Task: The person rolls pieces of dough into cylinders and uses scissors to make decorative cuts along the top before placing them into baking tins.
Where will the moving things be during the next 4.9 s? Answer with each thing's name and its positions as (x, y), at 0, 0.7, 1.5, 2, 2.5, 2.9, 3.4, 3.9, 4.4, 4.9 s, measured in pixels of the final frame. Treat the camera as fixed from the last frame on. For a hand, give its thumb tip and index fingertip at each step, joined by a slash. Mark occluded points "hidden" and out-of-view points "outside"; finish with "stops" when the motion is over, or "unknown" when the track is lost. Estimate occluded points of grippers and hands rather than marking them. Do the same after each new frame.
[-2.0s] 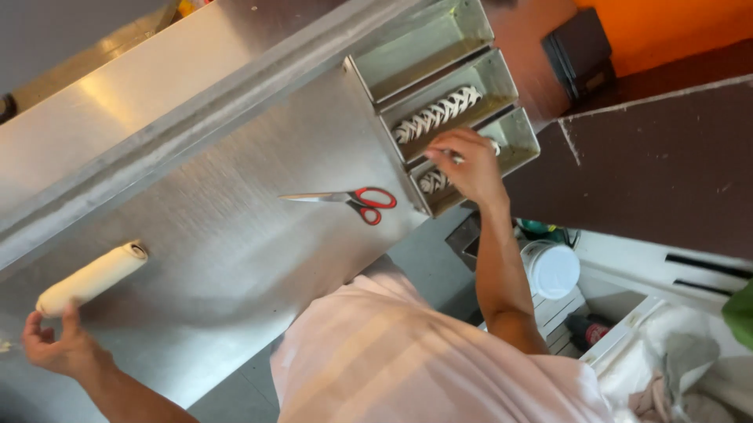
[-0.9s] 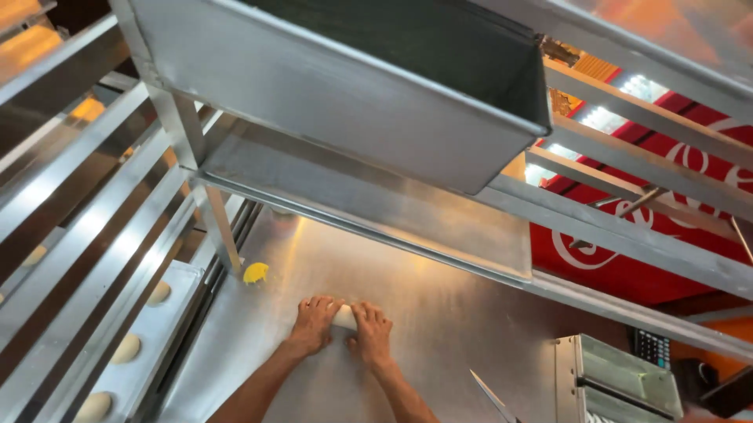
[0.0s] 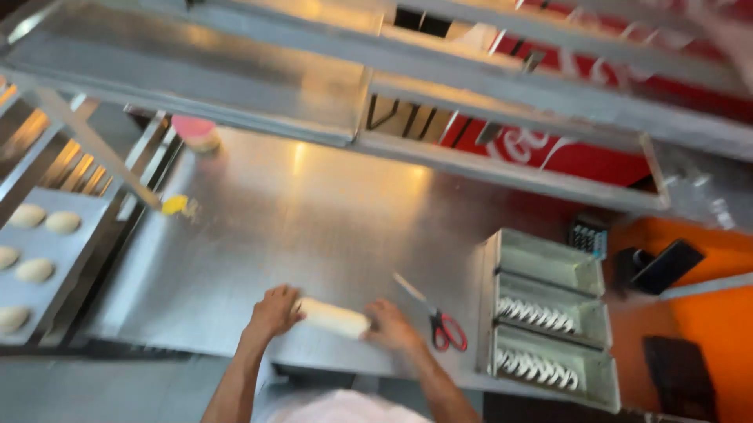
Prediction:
rolled dough log with dark swirl filling: (333, 318) (320, 309) (332, 310) (325, 303) (329, 303) (310, 303) (326, 304) (327, 312) (290, 304) (274, 299)
red-handled scissors: (433, 314) (433, 314) (433, 314) (433, 314) (433, 314) (433, 314) (433, 308) (431, 315) (349, 307) (322, 303)
left hand: (304, 316)/(300, 295) (308, 325)/(321, 299) (309, 322)/(324, 301) (294, 324)/(305, 285) (324, 318)/(326, 298) (293, 326)/(303, 287) (295, 315)/(301, 296) (322, 325)/(324, 301) (270, 300)/(271, 289) (280, 302)/(282, 288)
right hand: (362, 336)/(364, 309) (345, 329)/(339, 303) (360, 327)/(352, 305) (366, 334)/(369, 294) (341, 319)/(340, 298) (337, 332)/(332, 294) (426, 329)/(434, 309) (435, 343)/(438, 324) (340, 345)/(342, 302) (303, 335)/(304, 298)

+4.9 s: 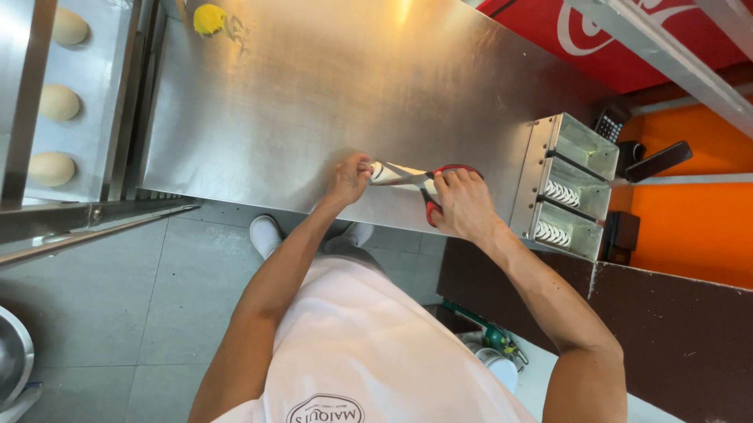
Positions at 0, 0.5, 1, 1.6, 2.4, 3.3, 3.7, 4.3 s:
rolled dough log with dark swirl filling: (406, 177) (407, 186) (425, 193) (405, 189) (426, 192) (412, 189) (434, 191) (445, 194)
red-handled scissors: (421, 179) (421, 174) (449, 186) (423, 182) (447, 189) (437, 174) (490, 173) (485, 178)
left hand: (368, 172)/(369, 159) (384, 173)/(382, 157) (373, 179)/(370, 178) (370, 172)/(374, 159) (370, 167)/(370, 161) (359, 193)/(373, 161) (385, 177)/(394, 173) (381, 191)/(385, 190)
right hand: (436, 214)/(439, 179) (445, 197)/(437, 174) (464, 214)/(464, 182) (445, 208)/(440, 179) (459, 218)/(460, 187) (465, 190)/(456, 177) (506, 202)/(512, 173) (500, 204)/(503, 175)

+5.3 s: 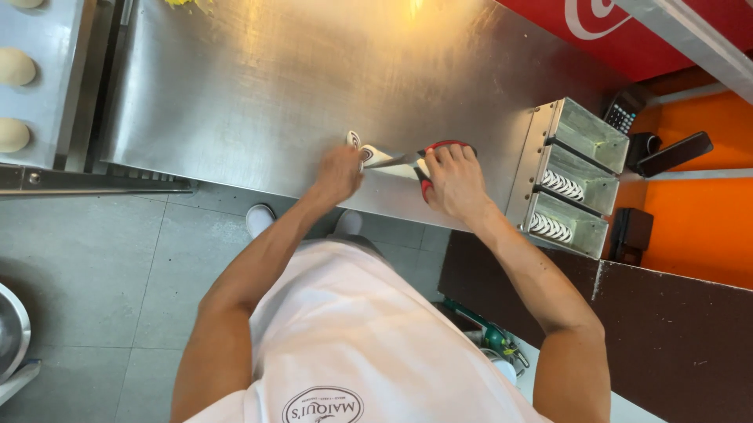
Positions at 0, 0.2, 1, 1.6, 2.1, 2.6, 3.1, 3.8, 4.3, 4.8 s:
red-handled scissors: (413, 159) (414, 151) (439, 169) (416, 159) (467, 153) (437, 170) (429, 165) (467, 139) (447, 169) (474, 170)
left hand: (360, 176)/(363, 162) (366, 166)/(369, 139) (357, 177)/(367, 136) (362, 162)/(383, 129) (373, 177)/(375, 169) (363, 191)/(365, 179) (359, 196)/(361, 185) (370, 147)/(376, 123) (367, 139)/(375, 128) (377, 129)/(381, 122)
right hand: (430, 188)/(429, 154) (436, 167)/(430, 150) (453, 203)/(456, 167) (435, 189)/(435, 157) (487, 187)/(490, 154) (452, 203)/(454, 168) (444, 197)/(443, 163) (487, 167)/(490, 140) (463, 204)/(466, 167) (490, 205)/(497, 170)

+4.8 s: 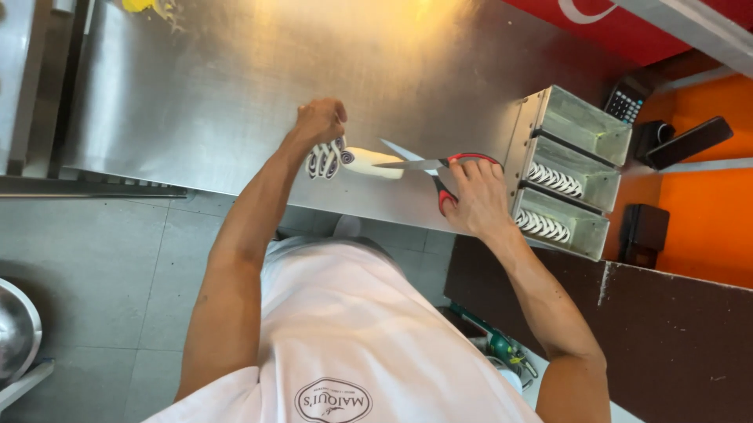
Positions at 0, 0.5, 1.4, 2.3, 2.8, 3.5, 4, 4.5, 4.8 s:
red-handled scissors: (429, 165) (420, 172) (385, 151) (406, 168) (391, 158) (439, 160) (403, 168) (393, 161) (405, 148)
left hand: (340, 126)/(344, 119) (338, 135)/(336, 124) (338, 161)/(352, 139) (333, 178)/(329, 182) (339, 177)/(343, 155) (338, 139)/(347, 135) (343, 135)/(337, 132) (347, 158)/(361, 146) (350, 159)/(362, 142)
right hand: (449, 201)/(453, 164) (441, 206)/(442, 170) (411, 169)/(401, 148) (426, 203)/(424, 167) (413, 182)/(407, 154) (460, 193)/(463, 160) (422, 200)/(420, 166) (417, 192)/(410, 156) (432, 159)/(422, 149)

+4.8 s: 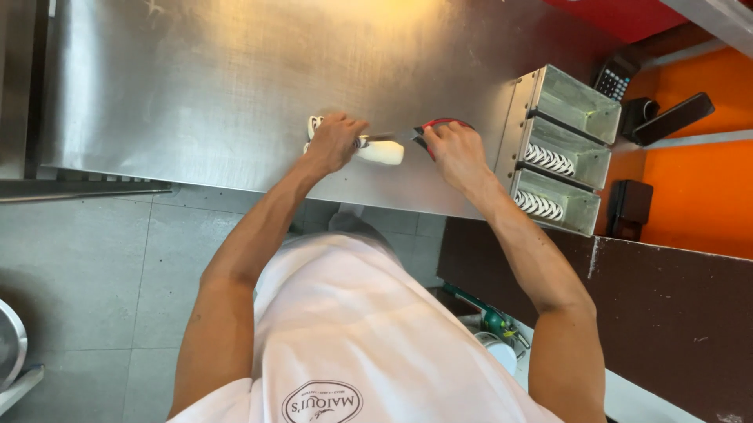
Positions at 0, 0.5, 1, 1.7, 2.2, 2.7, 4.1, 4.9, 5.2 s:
red-handled scissors: (412, 134) (443, 155) (415, 154) (450, 149) (417, 156) (423, 147) (449, 158) (427, 133) (463, 133)
left hand: (353, 147)/(364, 129) (354, 166)/(354, 166) (341, 187)/(343, 172) (348, 126)/(355, 111) (356, 148)/(374, 129) (350, 150)/(369, 123) (363, 165)/(359, 168) (372, 145)/(378, 123) (358, 131)/(367, 113)
right hand: (439, 145)/(430, 135) (464, 187)/(467, 154) (435, 186)/(433, 152) (471, 182)/(474, 148) (436, 188)/(436, 153) (447, 175)/(442, 142) (467, 192)/(469, 157) (452, 144)/(447, 135) (481, 167)/(487, 134)

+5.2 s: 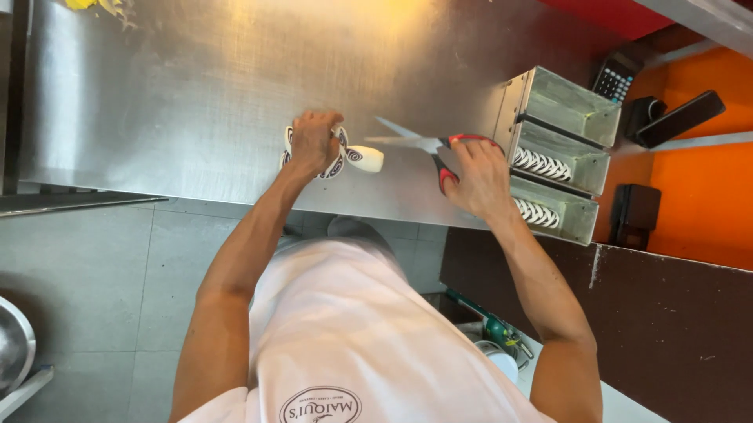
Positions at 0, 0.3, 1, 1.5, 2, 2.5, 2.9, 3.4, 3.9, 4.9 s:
red-handled scissors: (428, 143) (415, 170) (412, 145) (430, 167) (406, 165) (448, 125) (432, 168) (423, 169) (414, 162) (454, 165)
left hand: (332, 140)/(339, 122) (330, 136)/(330, 130) (352, 155)/(362, 139) (347, 180)/(346, 181) (356, 170)/(363, 146) (353, 142)/(356, 127) (343, 137)/(344, 131) (355, 156)/(369, 138) (360, 160)/(374, 146) (361, 171)/(355, 176)
right hand: (449, 178)/(452, 144) (434, 205)/(434, 170) (434, 158)/(428, 146) (449, 201)/(451, 166) (426, 197)/(424, 163) (469, 151)/(468, 125) (447, 203)/(452, 167) (439, 206)/(444, 168) (435, 195)/(433, 161) (470, 199)/(477, 167)

